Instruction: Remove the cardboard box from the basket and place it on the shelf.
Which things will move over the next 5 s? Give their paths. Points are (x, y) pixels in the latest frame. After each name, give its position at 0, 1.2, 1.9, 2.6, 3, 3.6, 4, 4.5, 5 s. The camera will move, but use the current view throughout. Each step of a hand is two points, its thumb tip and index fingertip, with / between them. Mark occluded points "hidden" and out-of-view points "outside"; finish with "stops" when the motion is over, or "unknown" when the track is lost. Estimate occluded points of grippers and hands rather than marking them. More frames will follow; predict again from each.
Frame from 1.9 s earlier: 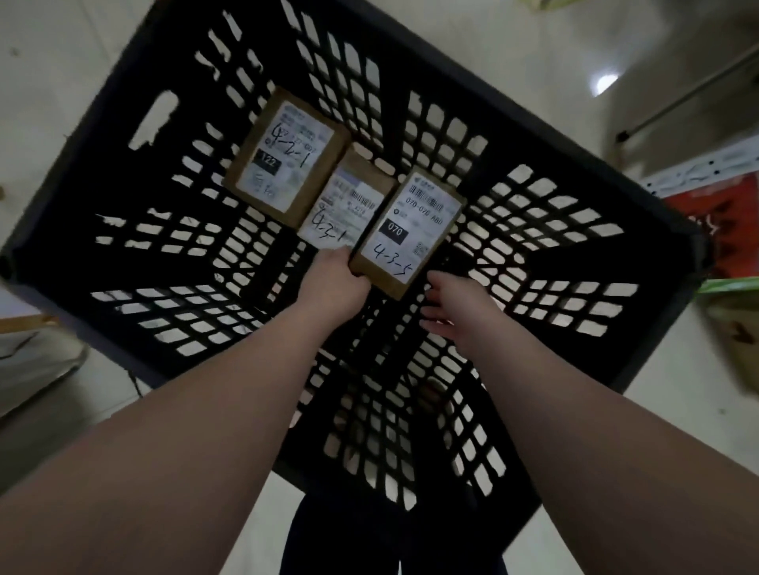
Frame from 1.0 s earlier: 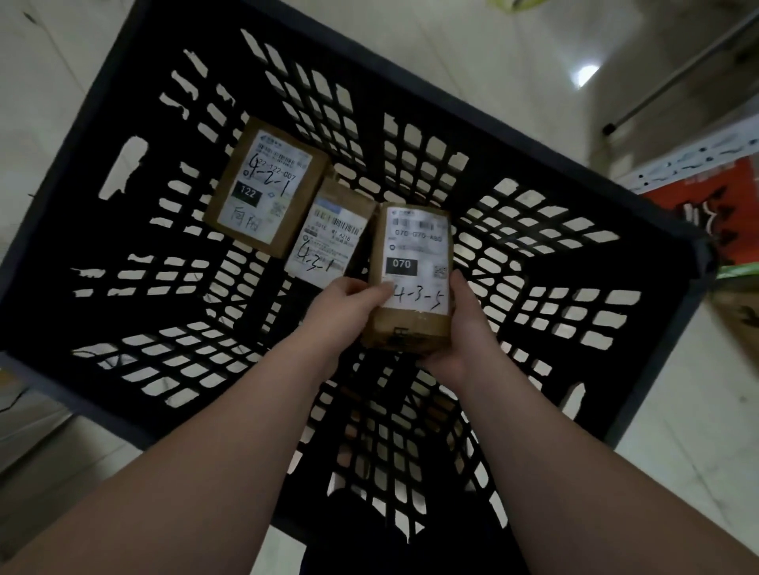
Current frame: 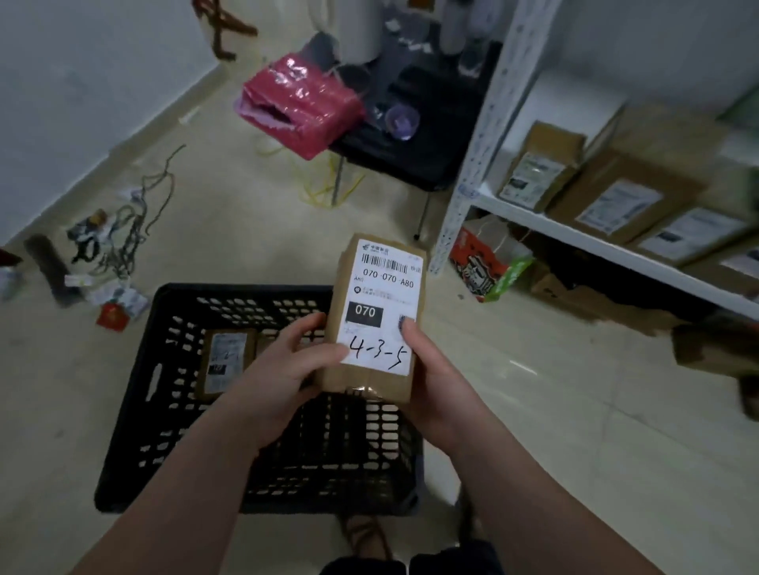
cardboard box labeled 070, 4-3-5: (376, 318) outside outside outside outside outside outside stops
left hand: (354, 359)/(336, 314) outside outside outside outside outside outside outside outside
right hand: (396, 320)/(367, 323) outside outside outside outside outside outside outside outside

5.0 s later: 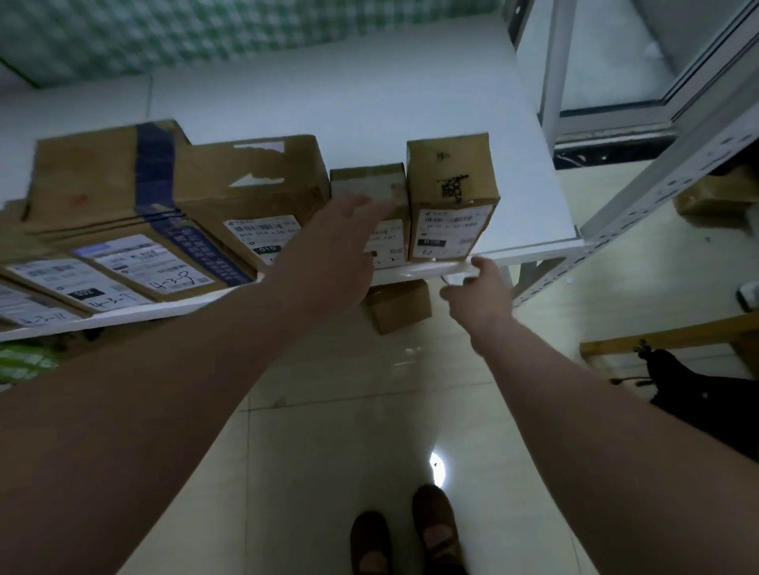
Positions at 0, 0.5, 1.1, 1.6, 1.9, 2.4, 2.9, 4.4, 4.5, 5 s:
left hand: (365, 247)/(393, 188) (42, 479)/(71, 428) unknown
right hand: (446, 284)/(467, 259) (242, 400)/(225, 393) unknown

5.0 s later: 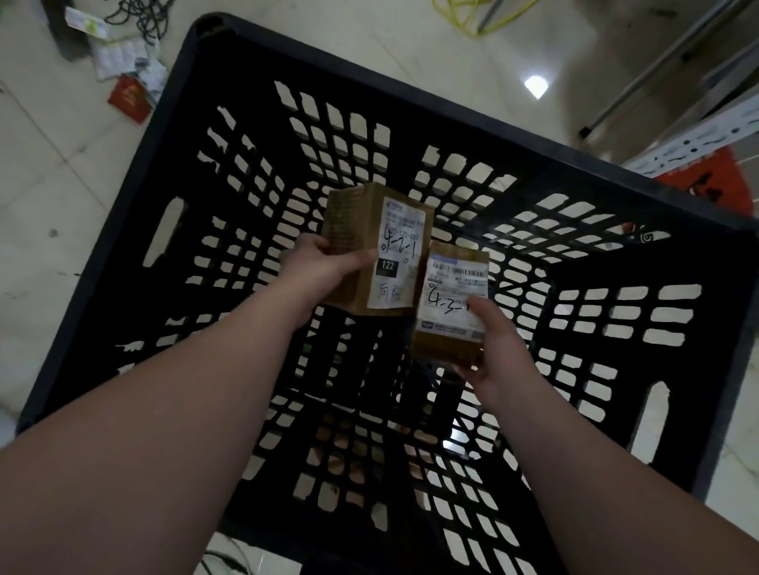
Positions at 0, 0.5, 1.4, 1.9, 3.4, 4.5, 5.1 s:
small taped cardboard box labeled 4-3-1: (452, 303) (480, 348) hidden hidden hidden hidden hidden
cardboard box labeled 122, 4-2-1: (379, 249) (369, 291) hidden hidden hidden hidden hidden
left hand: (379, 251)/(346, 245) (369, 308)/(326, 283) unknown
right hand: (467, 299)/(463, 302) (492, 342)/(476, 338) unknown

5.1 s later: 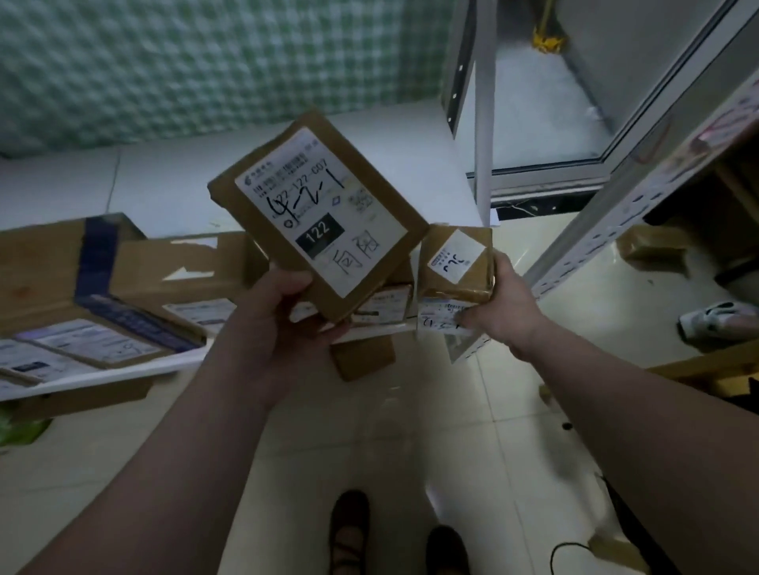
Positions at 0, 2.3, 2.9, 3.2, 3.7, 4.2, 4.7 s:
cardboard box labeled 122, 4-2-1: (318, 215) (315, 245) (318, 254) hidden hidden hidden hidden
left hand: (316, 281)/(324, 250) (305, 313)/(319, 290) (222, 413)/(295, 313) unknown
right hand: (457, 321)/(474, 253) (395, 356)/(392, 338) (491, 163)/(401, 229) unknown

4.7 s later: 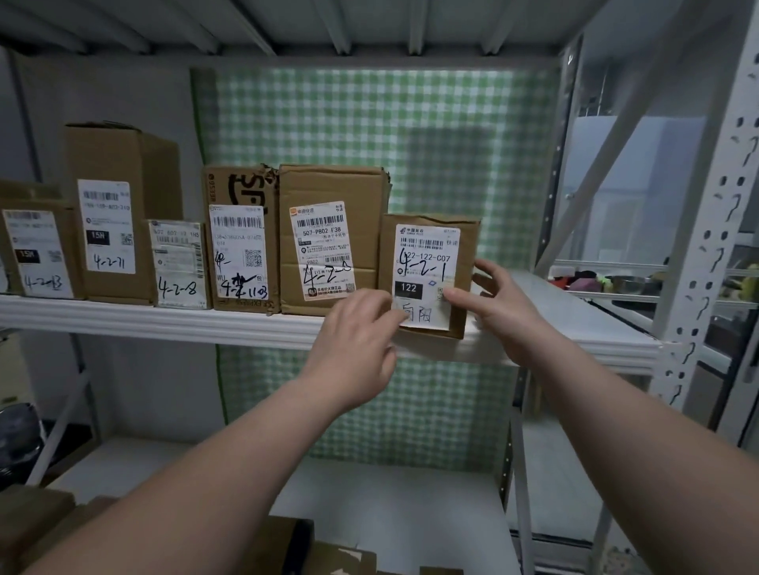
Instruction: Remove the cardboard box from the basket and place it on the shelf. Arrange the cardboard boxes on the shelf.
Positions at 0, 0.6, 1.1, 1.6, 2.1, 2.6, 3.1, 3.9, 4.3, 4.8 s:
left hand: (388, 347)/(400, 312) (449, 377)/(466, 317) (446, 373)/(459, 315) (414, 373)/(417, 334) (252, 507)/(260, 478) outside outside outside outside outside
right hand: (439, 292)/(465, 258) (484, 282)/(478, 280) (469, 294)/(459, 296) (452, 329)/(442, 316) (296, 447)/(283, 439) (46, 516)/(25, 516) (19, 376)/(3, 373) outside outside outside

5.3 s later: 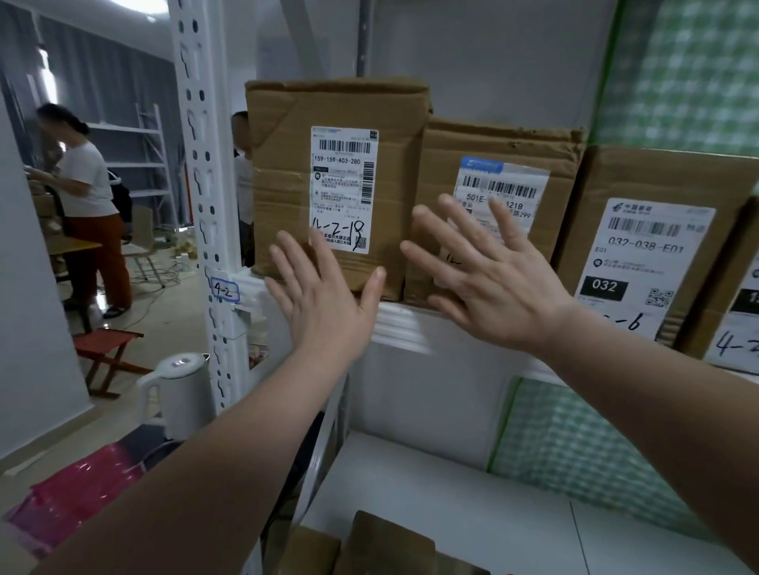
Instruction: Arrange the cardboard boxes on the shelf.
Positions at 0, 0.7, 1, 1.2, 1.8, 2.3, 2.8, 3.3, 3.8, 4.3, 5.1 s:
left hand: (377, 268)/(310, 227) (497, 293)/(470, 223) (604, 334)/(624, 251) (631, 360)/(661, 280) (699, 378)/(749, 298) outside outside outside outside outside outside
right hand: (433, 285)/(409, 228) (507, 286)/(490, 230) (639, 288)/(656, 215) (669, 294)/(684, 219) (712, 286)/(738, 210) outside outside outside outside outside outside

